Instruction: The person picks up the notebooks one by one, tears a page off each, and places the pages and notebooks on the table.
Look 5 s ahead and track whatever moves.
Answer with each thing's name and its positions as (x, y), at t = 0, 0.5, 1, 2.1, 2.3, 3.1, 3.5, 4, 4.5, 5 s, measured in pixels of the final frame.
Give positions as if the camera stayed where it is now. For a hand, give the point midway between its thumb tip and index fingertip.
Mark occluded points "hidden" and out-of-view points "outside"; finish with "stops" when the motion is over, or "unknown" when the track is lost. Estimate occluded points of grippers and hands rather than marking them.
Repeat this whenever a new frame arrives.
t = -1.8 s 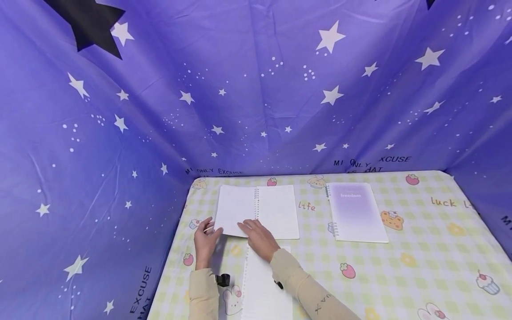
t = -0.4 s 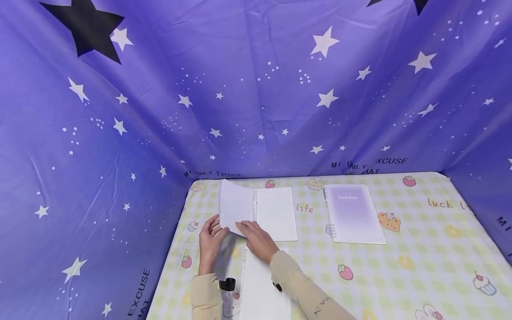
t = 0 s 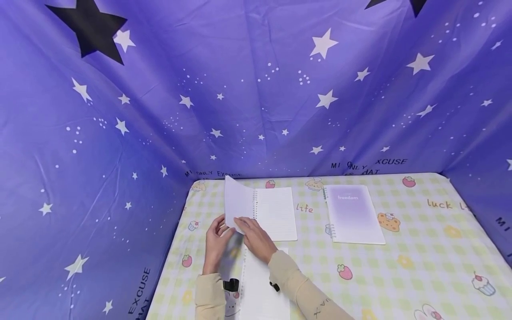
blue spiral notebook with white lettering: (258, 212) (260, 211) (263, 210) (269, 207) (270, 207) (270, 207) (272, 209) (275, 210) stops
left hand: (236, 222) (245, 221) (252, 221) (264, 224) (266, 226) (271, 230) (272, 234) (275, 237) stops
right hand: (246, 227) (248, 224) (251, 221) (263, 219) (266, 220) (283, 221) (292, 222) (297, 226) (301, 231) (298, 233)

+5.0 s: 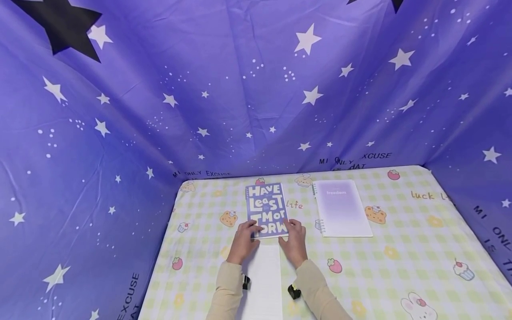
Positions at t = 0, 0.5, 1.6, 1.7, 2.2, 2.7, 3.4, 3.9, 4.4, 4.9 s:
blue spiral notebook with white lettering: (266, 210) (261, 209) (256, 209) stops
left hand: (267, 236) (261, 235) (262, 232) (267, 232) (285, 234) (307, 233) (331, 238) (342, 237) (344, 234) (342, 231)
right hand: (288, 230) (280, 230) (282, 226) (286, 225) (310, 222) (342, 221) (365, 227) stops

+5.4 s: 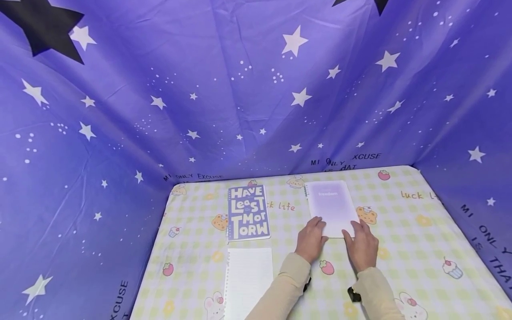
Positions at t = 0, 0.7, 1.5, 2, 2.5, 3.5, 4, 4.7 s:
right hand: (356, 227) (362, 227) (362, 226) (366, 221) (365, 224) (364, 216) (358, 212) (341, 211)

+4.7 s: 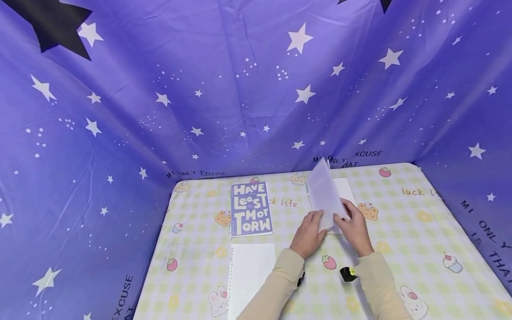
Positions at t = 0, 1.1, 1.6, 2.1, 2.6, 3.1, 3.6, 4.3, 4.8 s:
lilac gradient spiral notebook: (331, 201) (329, 203) (326, 204) (321, 204) (317, 205) (316, 205) stops
left hand: (332, 220) (321, 209) (307, 200) (303, 202) (292, 208) (284, 215) (281, 223) (283, 226) (295, 222)
right hand: (343, 207) (325, 209) (314, 213) (310, 218) (307, 222) (305, 227) (304, 232) (305, 233) (314, 221)

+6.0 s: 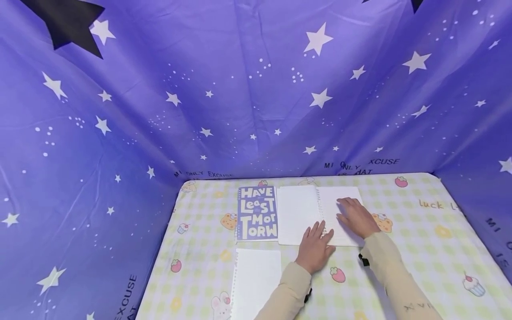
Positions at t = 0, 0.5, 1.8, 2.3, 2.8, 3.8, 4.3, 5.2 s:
white lined notebook page: hidden hidden hidden hidden hidden (343, 219) (343, 219) (337, 210)
left hand: (342, 240) (341, 244) (340, 244) (343, 244) (344, 245) (340, 248) (342, 248) (333, 225)
right hand: (345, 207) (338, 199) (336, 194) (337, 195) (340, 196) (365, 203) (362, 202) (350, 214)

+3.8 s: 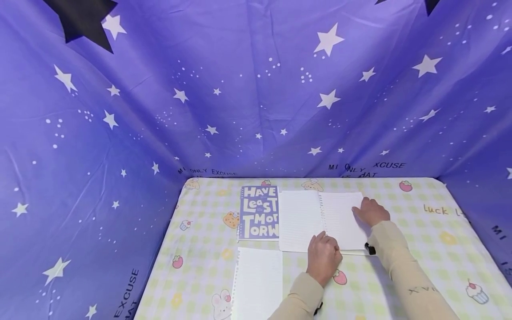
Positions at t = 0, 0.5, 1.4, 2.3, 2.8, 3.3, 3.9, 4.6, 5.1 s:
white lined notebook page: (346, 221) (346, 222) (341, 212) (333, 214) (333, 216) (335, 221) (337, 226) (338, 236) (341, 244)
left hand: (342, 250) (345, 250) (336, 227) (334, 220) (334, 221) (334, 221) (330, 223) (334, 236) (333, 238)
right hand: (369, 206) (366, 205) (354, 216) (346, 230) (349, 231) (351, 237) (354, 243) (362, 255) (369, 264)

